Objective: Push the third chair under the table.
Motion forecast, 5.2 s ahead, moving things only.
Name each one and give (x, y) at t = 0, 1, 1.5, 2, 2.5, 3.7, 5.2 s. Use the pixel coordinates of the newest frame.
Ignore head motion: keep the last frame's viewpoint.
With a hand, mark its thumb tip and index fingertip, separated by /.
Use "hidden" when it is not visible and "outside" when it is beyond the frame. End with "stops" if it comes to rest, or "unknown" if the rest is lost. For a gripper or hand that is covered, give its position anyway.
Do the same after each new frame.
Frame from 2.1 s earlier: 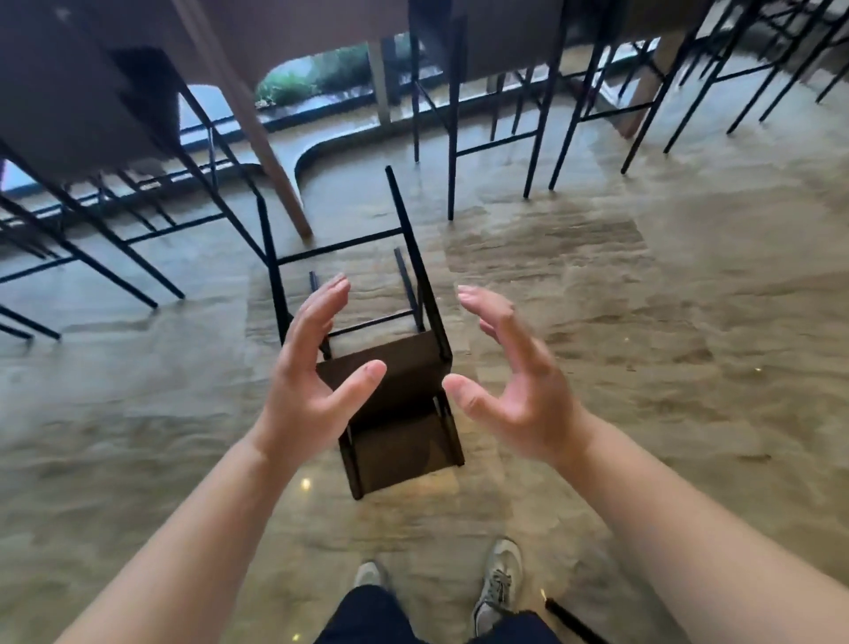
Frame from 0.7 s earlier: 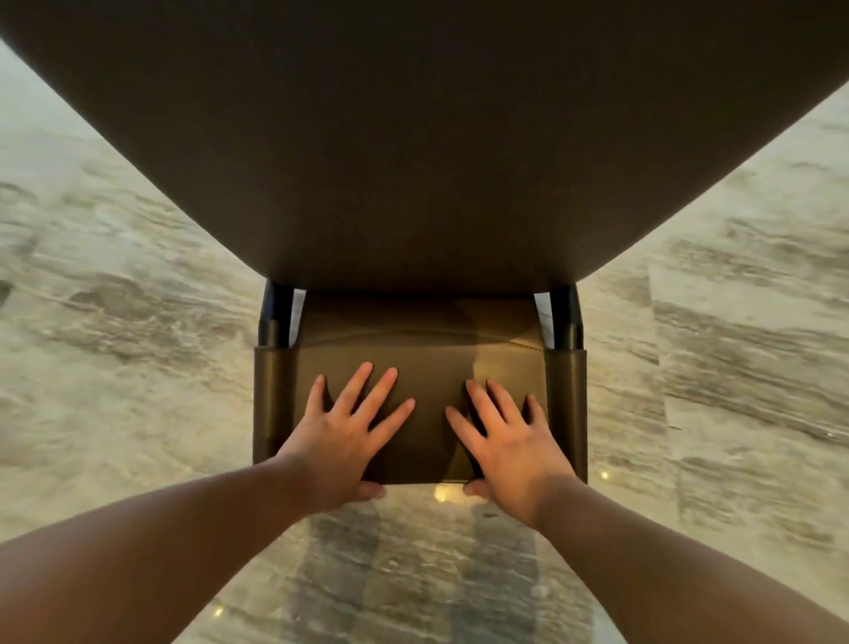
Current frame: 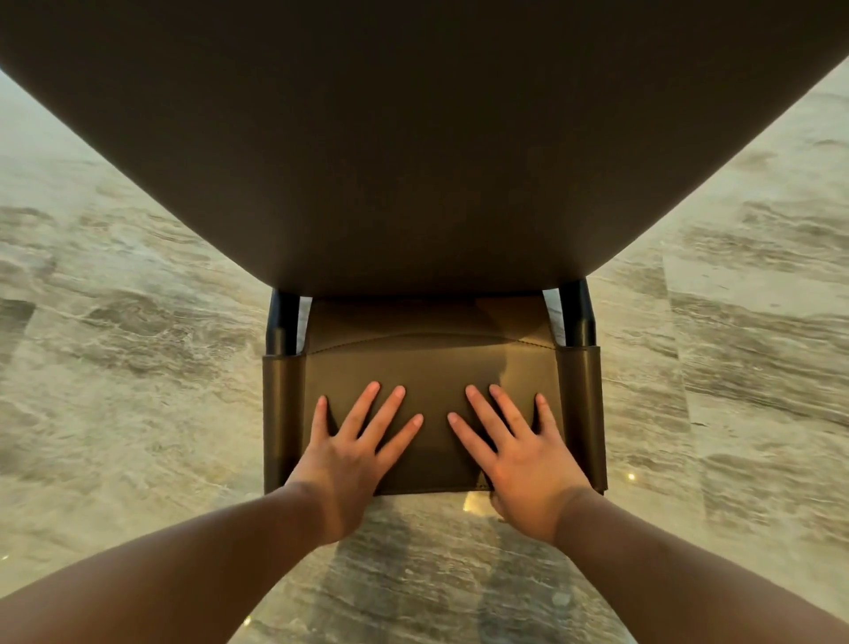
brown bar chair with black legs: (427, 259) (443, 62) outside outside outside outside outside
left hand: (357, 484)/(410, 410) (283, 453)/(420, 335) unknown
right hand: (491, 481)/(458, 409) (587, 430)/(481, 316) outside outside unknown

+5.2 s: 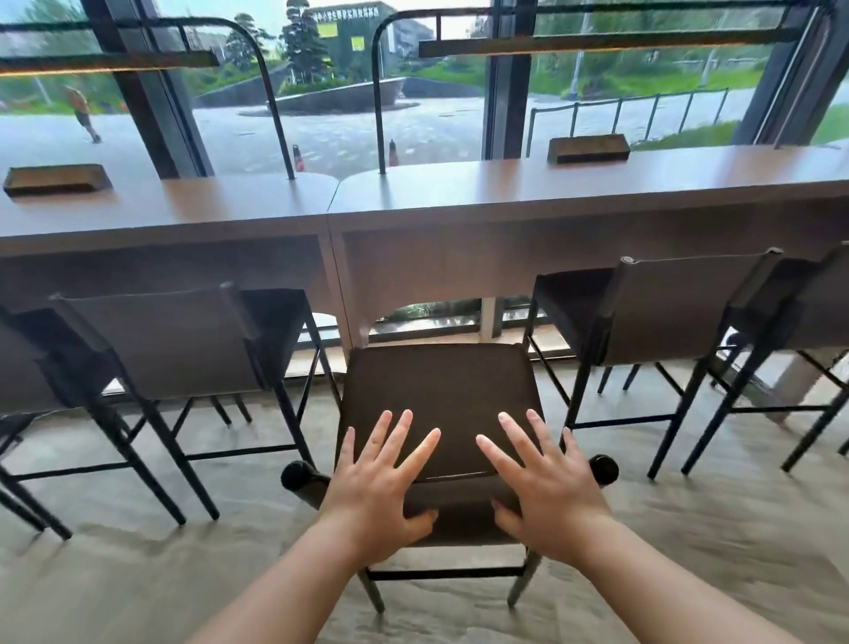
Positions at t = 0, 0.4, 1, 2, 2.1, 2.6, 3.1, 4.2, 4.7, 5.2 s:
brown bar chair with black legs: (444, 451) (444, 451) (444, 451) (443, 433) (443, 434) (447, 425) (452, 392) (441, 343) (433, 338) (461, 323)
left hand: (437, 510)/(435, 427) (433, 457)/(433, 382) (399, 446)/(389, 370) (312, 409)/(369, 378) (315, 414)/(373, 381) (320, 389)/(380, 361) (339, 339)/(391, 317) (358, 282)/(386, 267) (329, 292)/(352, 287) (386, 298)/(406, 288)
right hand: (497, 520)/(485, 448) (491, 460)/(475, 400) (532, 465)/(502, 406) (549, 404)/(514, 374) (558, 417)/(524, 390) (561, 398)/(522, 371) (574, 357)/(533, 336) (537, 303)/(510, 291) (511, 287)/(484, 278) (558, 275)/(532, 271)

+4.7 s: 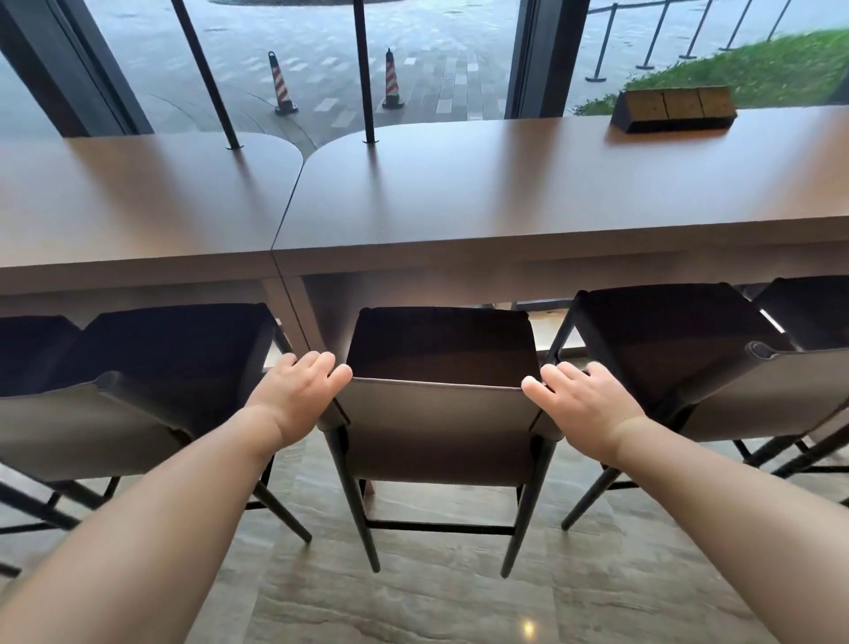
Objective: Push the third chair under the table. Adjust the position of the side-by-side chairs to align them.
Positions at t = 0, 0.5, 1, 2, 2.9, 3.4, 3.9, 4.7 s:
brown bar chair with black legs: (442, 412) (489, 387) (483, 386) (472, 384) (472, 384) (472, 384) (472, 384) (459, 386)
brown bar chair with black legs: (710, 378) (710, 378) (710, 378) (710, 378) (710, 378) (710, 378) (710, 378) (730, 373)
left hand: (275, 402)/(316, 385) (370, 409)/(403, 389) (356, 394)/(388, 378) (455, 424)/(454, 349) (303, 428)/(277, 367) (502, 394)/(506, 332) (622, 398)/(611, 346) (613, 369)/(605, 358)
right hand: (579, 406)/(532, 381) (650, 372)/(604, 354) (622, 391)/(584, 366) (547, 412)/(558, 344) (426, 415)/(431, 353) (581, 415)/(610, 368) (775, 393)/(792, 342) (752, 360)/(749, 342)

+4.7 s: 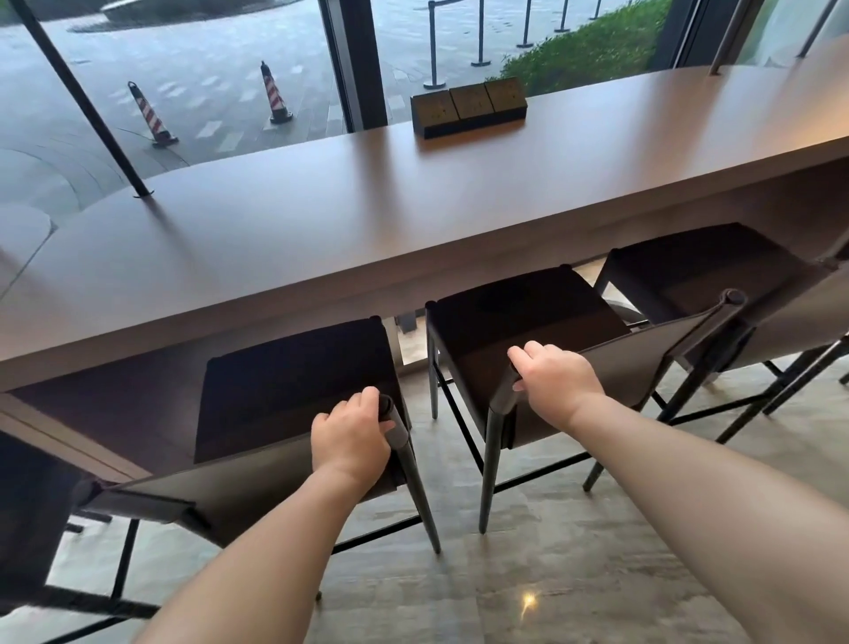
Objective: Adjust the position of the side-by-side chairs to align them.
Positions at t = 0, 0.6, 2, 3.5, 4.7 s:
brown bar chair with black legs: (285, 445) (285, 442) (323, 441) stops
brown bar chair with black legs: (29, 511) (29, 511) (29, 511) (99, 515) (105, 510)
right hand: (517, 372)/(515, 352) (512, 370)/(510, 350) outside outside outside

